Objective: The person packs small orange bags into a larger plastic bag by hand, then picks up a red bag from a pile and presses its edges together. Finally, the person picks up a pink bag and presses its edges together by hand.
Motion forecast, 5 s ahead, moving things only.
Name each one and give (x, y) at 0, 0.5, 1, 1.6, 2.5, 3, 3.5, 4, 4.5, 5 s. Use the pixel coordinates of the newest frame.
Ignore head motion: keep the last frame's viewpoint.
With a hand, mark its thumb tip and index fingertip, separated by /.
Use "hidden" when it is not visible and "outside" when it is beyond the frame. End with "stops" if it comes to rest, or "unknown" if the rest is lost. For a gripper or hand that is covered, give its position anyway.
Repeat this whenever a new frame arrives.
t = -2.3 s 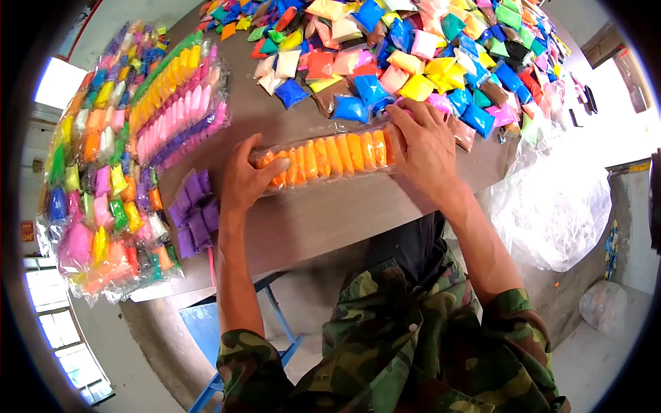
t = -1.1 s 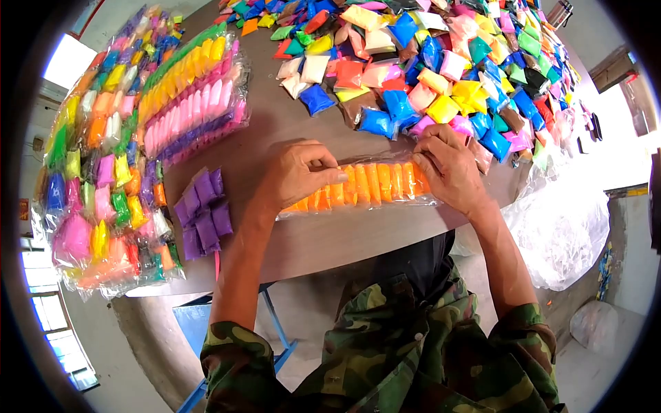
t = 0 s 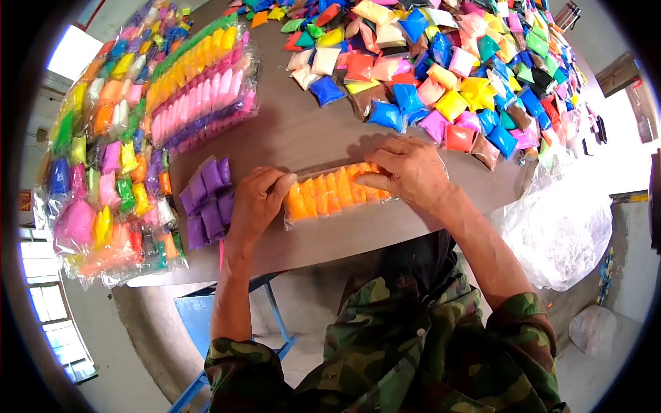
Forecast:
clear plastic bag of orange packets: (353, 189) (361, 183) (365, 185) (351, 185) (211, 98) (175, 102) (177, 99) (184, 94) stops
left hand: (291, 181)/(286, 181) (367, 208)/(351, 156) (350, 209)/(341, 162) (306, 211)/(285, 162) (290, 224)/(271, 203) (287, 223)/(267, 203) (286, 223)/(267, 203) (286, 223)/(269, 204) (287, 220)/(275, 205) (284, 221)/(277, 208)
right hand: (364, 182)/(367, 158) (366, 188)/(372, 161) (402, 215)/(401, 157) (403, 210)/(403, 157) (265, 107)/(264, 52) (196, 103)/(194, 71) (200, 97)/(199, 69) (202, 142)/(186, 123) (377, 208)/(374, 188) (387, 206)/(389, 189)

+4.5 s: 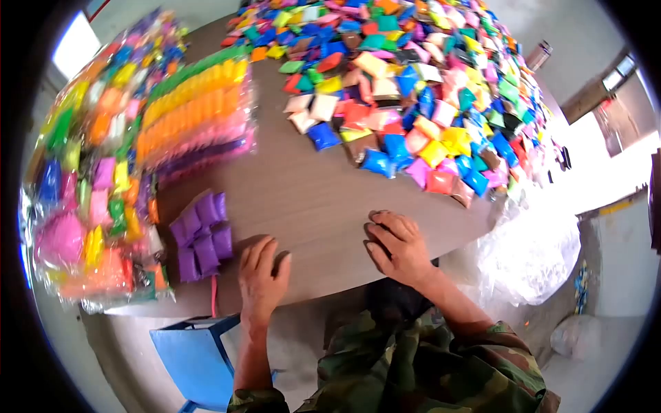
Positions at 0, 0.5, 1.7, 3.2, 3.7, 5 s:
small red bag: (441, 183) (441, 183) (414, 209) (415, 206) (418, 209) (425, 203)
left hand: (286, 257)/(276, 243) (283, 258)/(277, 245) (283, 253)/(271, 240) (412, 206)/(413, 199) (421, 204)/(417, 203) (424, 214)/(418, 211)
right hand: (373, 245)/(371, 228) (381, 243)/(383, 228) (426, 211)/(413, 205) (426, 206)/(419, 203) (427, 204)/(420, 208) (433, 201)/(425, 201)

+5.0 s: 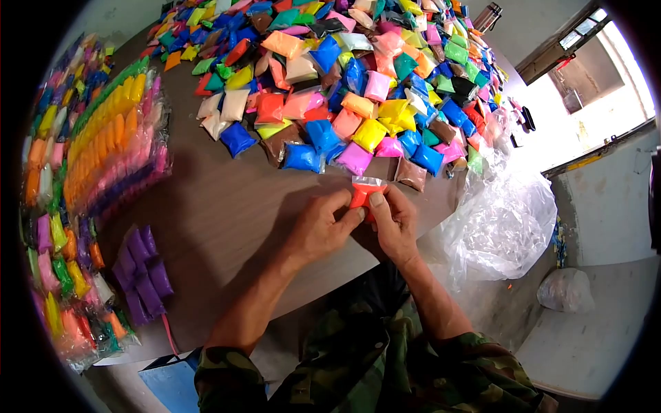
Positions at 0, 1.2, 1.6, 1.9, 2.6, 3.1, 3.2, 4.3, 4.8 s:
small red bag: (366, 198) (359, 210) (363, 204) (369, 204) (370, 193) (366, 198) (363, 202) (350, 201) (352, 200)
left hand: (365, 212)/(359, 208) (358, 202)/(351, 202) (364, 212)/(359, 202) (368, 215)/(362, 209) (367, 212)/(365, 208) (361, 207)/(362, 201) (364, 206)/(363, 198) (349, 192)/(344, 199) (349, 193)/(342, 201)
right hand: (373, 195)/(365, 194) (367, 201)/(362, 204) (377, 194)/(366, 191) (376, 196)/(366, 192) (376, 196)/(365, 194) (375, 196)/(363, 197) (371, 199)/(366, 202) (361, 201)/(355, 191) (359, 203)/(355, 194)

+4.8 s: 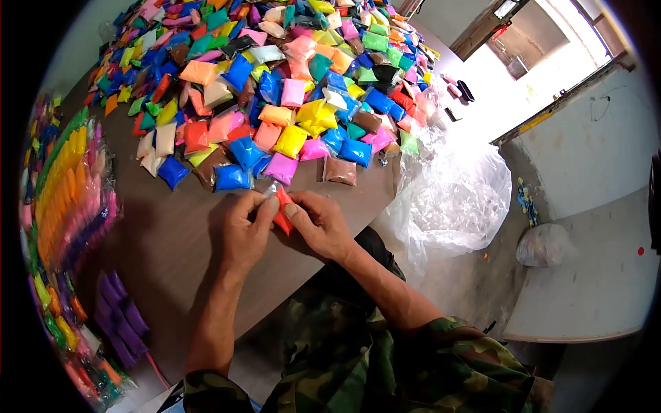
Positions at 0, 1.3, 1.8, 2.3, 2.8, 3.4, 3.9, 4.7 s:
small red bag: (281, 209) (281, 213) (284, 213) (287, 206) (292, 200) (296, 203) (292, 206) (290, 214)
left hand: (276, 202)/(272, 211) (280, 206)/(277, 205) (284, 210)/(279, 207) (286, 212)/(283, 203) (288, 217)/(286, 206) (294, 219)/(287, 219) (288, 210)/(282, 215) (282, 210)/(281, 210)
right hand: (288, 210)/(284, 202) (287, 210)/(284, 204) (291, 205)/(287, 200) (289, 208)/(286, 196) (294, 203)/(291, 193) (299, 200)/(294, 191) (295, 204)/(289, 197) (294, 204)/(292, 203)

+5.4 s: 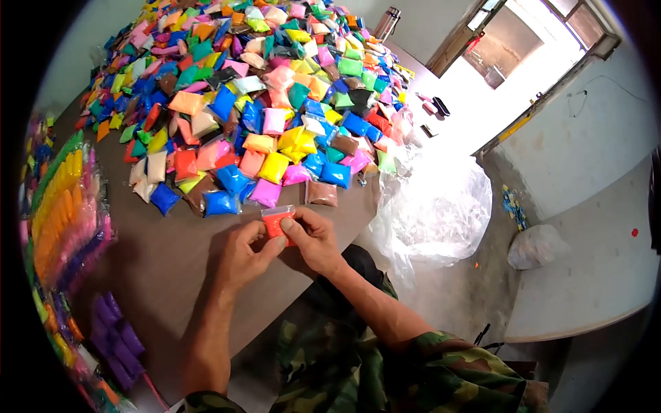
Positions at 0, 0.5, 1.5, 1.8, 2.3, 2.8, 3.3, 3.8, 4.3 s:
left hand: (280, 239)/(278, 235) (278, 233)/(274, 229) (267, 224)/(265, 229) (259, 223)/(258, 227) (259, 220)/(259, 226) (267, 226)/(263, 228) (268, 229)/(266, 224) (271, 235)/(266, 232) (274, 237)/(264, 238)

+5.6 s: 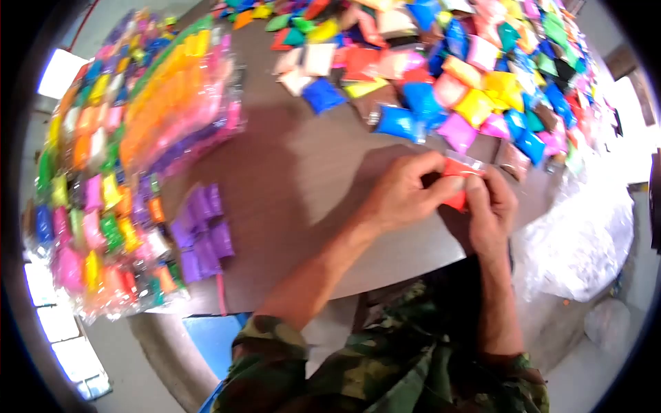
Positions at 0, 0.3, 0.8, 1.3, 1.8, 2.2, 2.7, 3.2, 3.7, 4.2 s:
small red bag: (461, 182) (457, 183) (454, 189) (457, 182) (465, 180) (470, 173) (466, 167) (467, 169) (456, 181) (458, 185)
left hand: (457, 182)/(455, 178) (454, 179)/(448, 177) (451, 174)/(448, 176) (460, 188)/(453, 182) (460, 193)/(453, 185) (462, 190)/(456, 185) (455, 185)/(442, 187) (458, 184)/(444, 185) (455, 177)/(446, 177) (453, 176)/(446, 179)
right hand: (471, 178)/(464, 177) (467, 180)/(460, 176) (464, 180)/(459, 179) (469, 177)/(462, 169) (479, 174)/(472, 164) (471, 176)/(469, 163) (471, 174)/(468, 158) (470, 176)/(470, 158) (462, 180)/(461, 165) (463, 181)/(460, 169)

